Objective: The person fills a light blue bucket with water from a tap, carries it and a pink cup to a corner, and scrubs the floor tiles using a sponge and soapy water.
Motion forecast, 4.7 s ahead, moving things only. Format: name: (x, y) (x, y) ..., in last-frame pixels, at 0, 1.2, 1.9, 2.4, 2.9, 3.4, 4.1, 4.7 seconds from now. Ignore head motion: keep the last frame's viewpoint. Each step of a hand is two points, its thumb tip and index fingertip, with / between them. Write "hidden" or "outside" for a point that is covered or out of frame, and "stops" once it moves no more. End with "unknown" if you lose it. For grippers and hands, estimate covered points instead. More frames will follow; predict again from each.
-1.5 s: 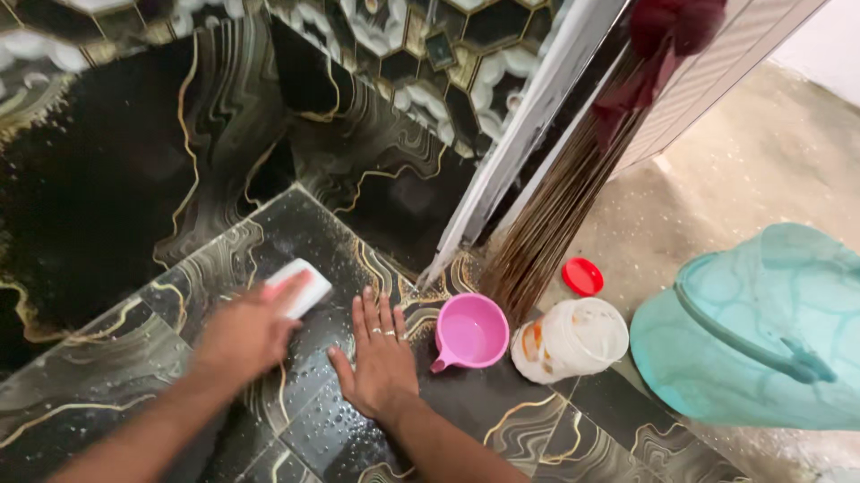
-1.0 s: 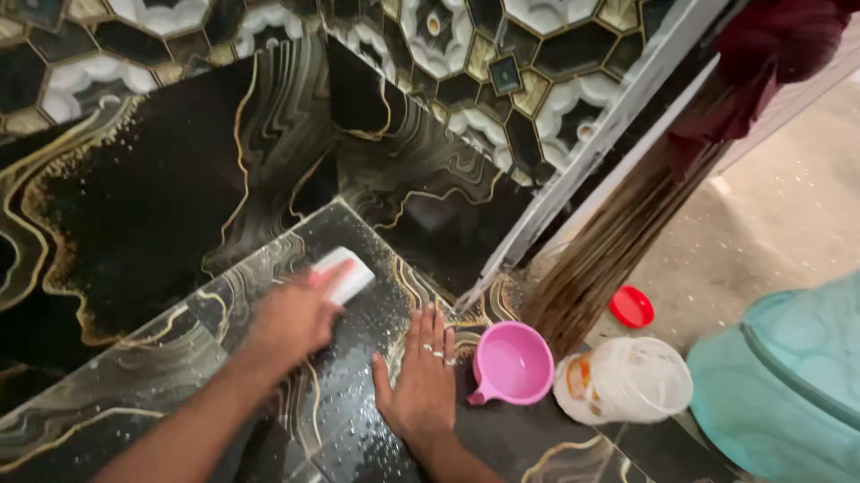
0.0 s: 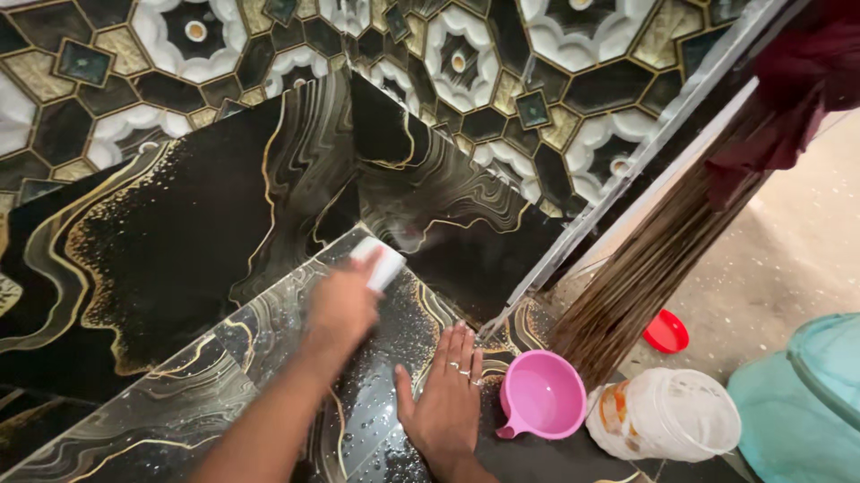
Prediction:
white and red scrub brush: (370, 271) (364, 275) (418, 346) (349, 325) (305, 322) (282, 322) (343, 358) (357, 374)
left hand: (381, 299)/(384, 252) (386, 313)/(389, 263) (413, 377)/(438, 328) (342, 354)/(347, 302) (310, 351)/(310, 306) (305, 343)/(289, 321) (364, 388)/(340, 342) (358, 409)/(355, 351)
right hand: (402, 369)/(453, 331) (407, 383)/(469, 351) (406, 383)/(464, 351) (353, 384)/(422, 336) (347, 402)/(422, 345) (352, 413)/(420, 353) (372, 397)/(411, 344) (385, 390)/(409, 342)

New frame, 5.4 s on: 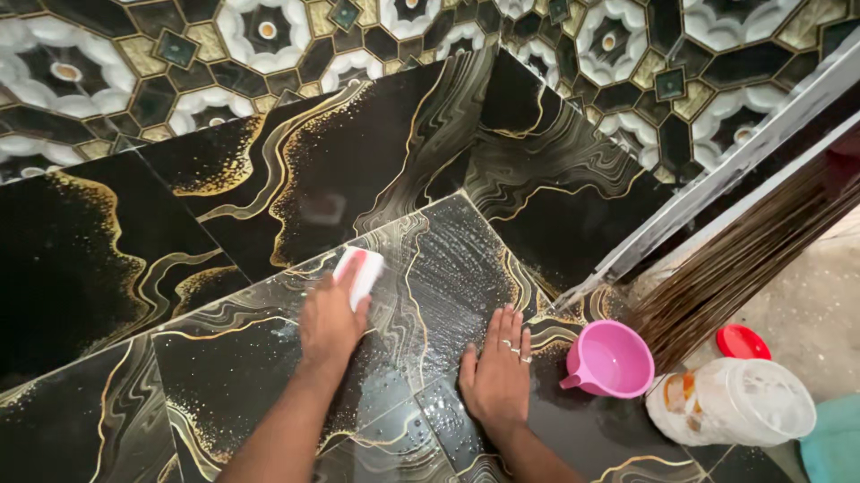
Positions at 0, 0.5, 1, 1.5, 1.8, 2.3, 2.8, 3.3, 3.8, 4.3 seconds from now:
white and red scrub brush: (352, 282) (369, 273) (440, 283) (439, 292) (477, 323) (493, 317) (488, 281) (423, 274) (369, 285) (343, 291)
left hand: (364, 303)/(355, 256) (383, 295)/(372, 243) (438, 310)/(453, 264) (443, 317)/(447, 270) (470, 344)/(459, 297) (490, 342)/(511, 296) (493, 310)/(507, 263) (439, 305)/(441, 255) (385, 306)/(370, 257) (357, 320)/(340, 273)
right hand: (474, 347)/(504, 312) (470, 342)/(506, 307) (472, 340)/(509, 305) (480, 353)/(517, 315) (480, 356)/(520, 321) (500, 360)/(543, 338) (512, 353)/(555, 334) (504, 353)/(539, 327) (476, 349)/(512, 316) (456, 343)/(491, 311)

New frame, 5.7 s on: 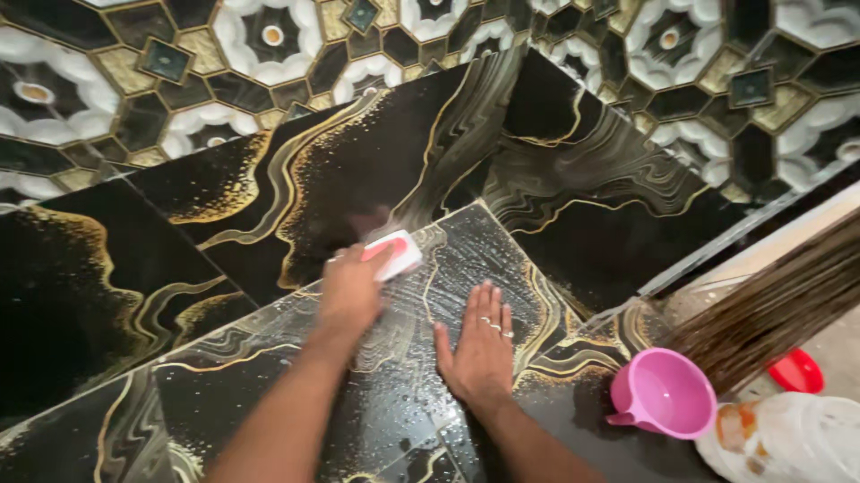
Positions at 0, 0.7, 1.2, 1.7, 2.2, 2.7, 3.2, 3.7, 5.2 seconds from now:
white and red scrub brush: (383, 259) (449, 221) (380, 274) (441, 230) (425, 251) (408, 259) (435, 344) (429, 344) (270, 380)
left hand: (374, 293)/(389, 249) (434, 254)/(454, 212) (355, 303)/(371, 258) (424, 263)/(441, 218) (401, 279)/(420, 235) (391, 285)/(406, 241) (426, 372)/(439, 320) (426, 363)/(423, 315) (316, 393)/(279, 356)
right hand: (441, 325)/(482, 286) (448, 322)/(493, 283) (456, 324)/(499, 285) (452, 326)/(496, 286) (458, 326)/(501, 287) (456, 327)/(497, 288) (471, 320)/(476, 288) (463, 332)/(472, 297) (394, 343)/(394, 303)

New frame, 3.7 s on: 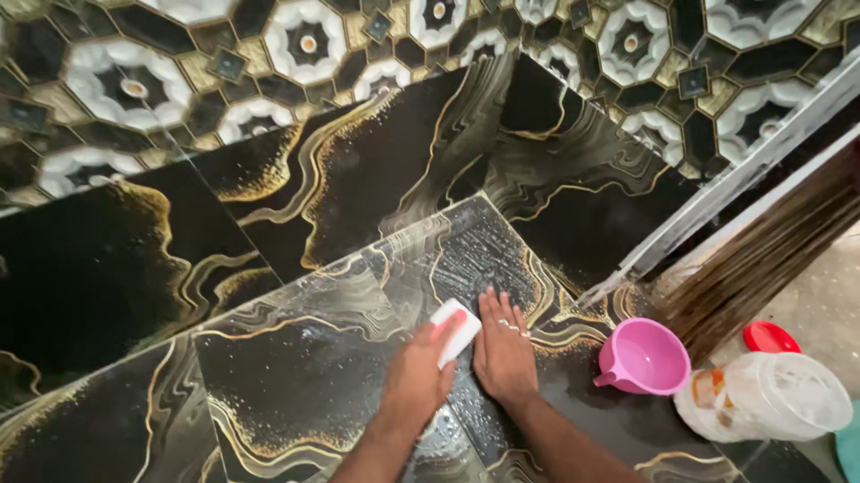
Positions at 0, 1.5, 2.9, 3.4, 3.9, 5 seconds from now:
white and red scrub brush: (446, 334) (320, 363) (172, 366) (226, 337) (325, 363) (347, 383)
left hand: (445, 357)/(440, 312) (346, 384)/(313, 351) (169, 390)/(187, 339) (219, 372)/(234, 320) (339, 390)/(328, 342) (569, 366)/(543, 329)
right hand: (478, 327)/(484, 295) (414, 339)/(413, 302) (368, 339)/(377, 296) (363, 342)/(372, 300) (372, 348)/(373, 311) (557, 327)/(557, 321)

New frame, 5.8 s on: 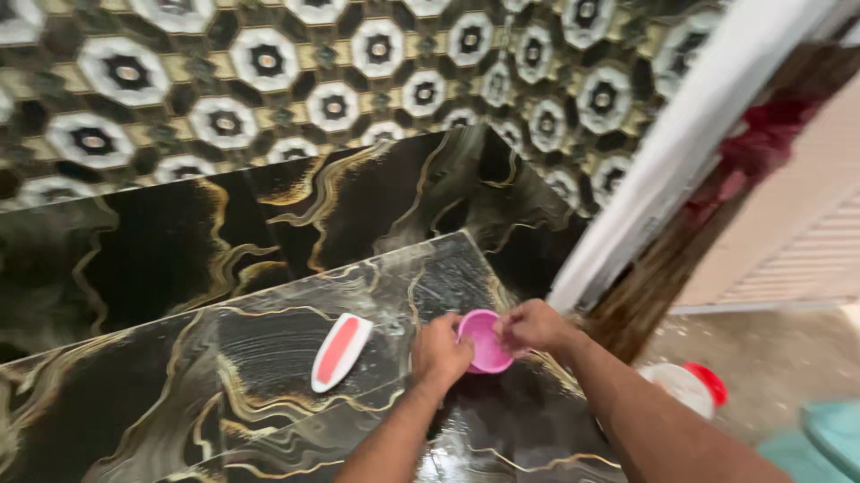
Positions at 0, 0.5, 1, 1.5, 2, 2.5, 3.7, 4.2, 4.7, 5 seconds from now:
white and red scrub brush: (340, 352) (340, 352) (340, 352) (340, 352) (340, 352) (326, 354) (421, 316) (448, 286) (434, 245) (442, 259)
pink plastic cup: (485, 341) (329, 249) (169, 230) (341, 204) (465, 267) (561, 377) (564, 364) stops
left hand: (467, 339)/(461, 324) (337, 211)/(333, 204) (150, 200)/(142, 202) (348, 166)/(343, 159) (446, 271)/(437, 262) (365, 350)/(353, 320) (415, 344)/(424, 303) (446, 311)/(450, 274) (438, 269)/(440, 236) (443, 280)/(457, 240)
right hand: (502, 332)/(499, 335) (356, 263)/(352, 262) (281, 217)/(270, 219) (374, 217)/(376, 223) (486, 259)/(483, 252) (570, 348)/(561, 345) (457, 309)/(472, 279) (469, 299)/(488, 280) (471, 296)/(495, 278) (474, 303)/(495, 281)

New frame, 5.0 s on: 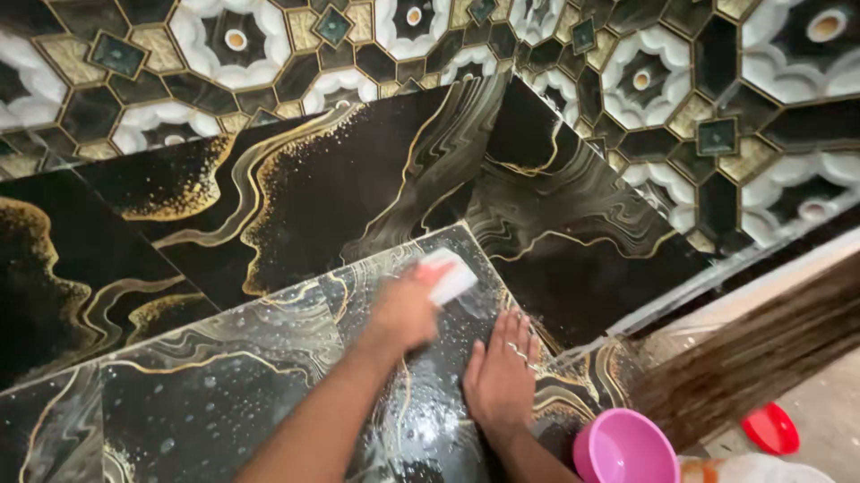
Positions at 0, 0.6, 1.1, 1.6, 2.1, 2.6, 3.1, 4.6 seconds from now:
white and red scrub brush: (435, 282) (294, 371) (61, 418) outside (101, 397) (147, 427) outside outside
left hand: (434, 309)/(457, 254) (308, 402)/(312, 336) (126, 438)/(81, 372) (58, 432)/outside (155, 412)/(105, 390) (204, 446)/(131, 410) outside/(97, 448) outside
right hand: (477, 343)/(506, 311) (356, 356)/(377, 309) (272, 383)/(294, 333) (252, 388)/(278, 332) (254, 386)/(274, 334) (271, 385)/(283, 337) (194, 436)/(209, 374) (63, 478)/(96, 406)

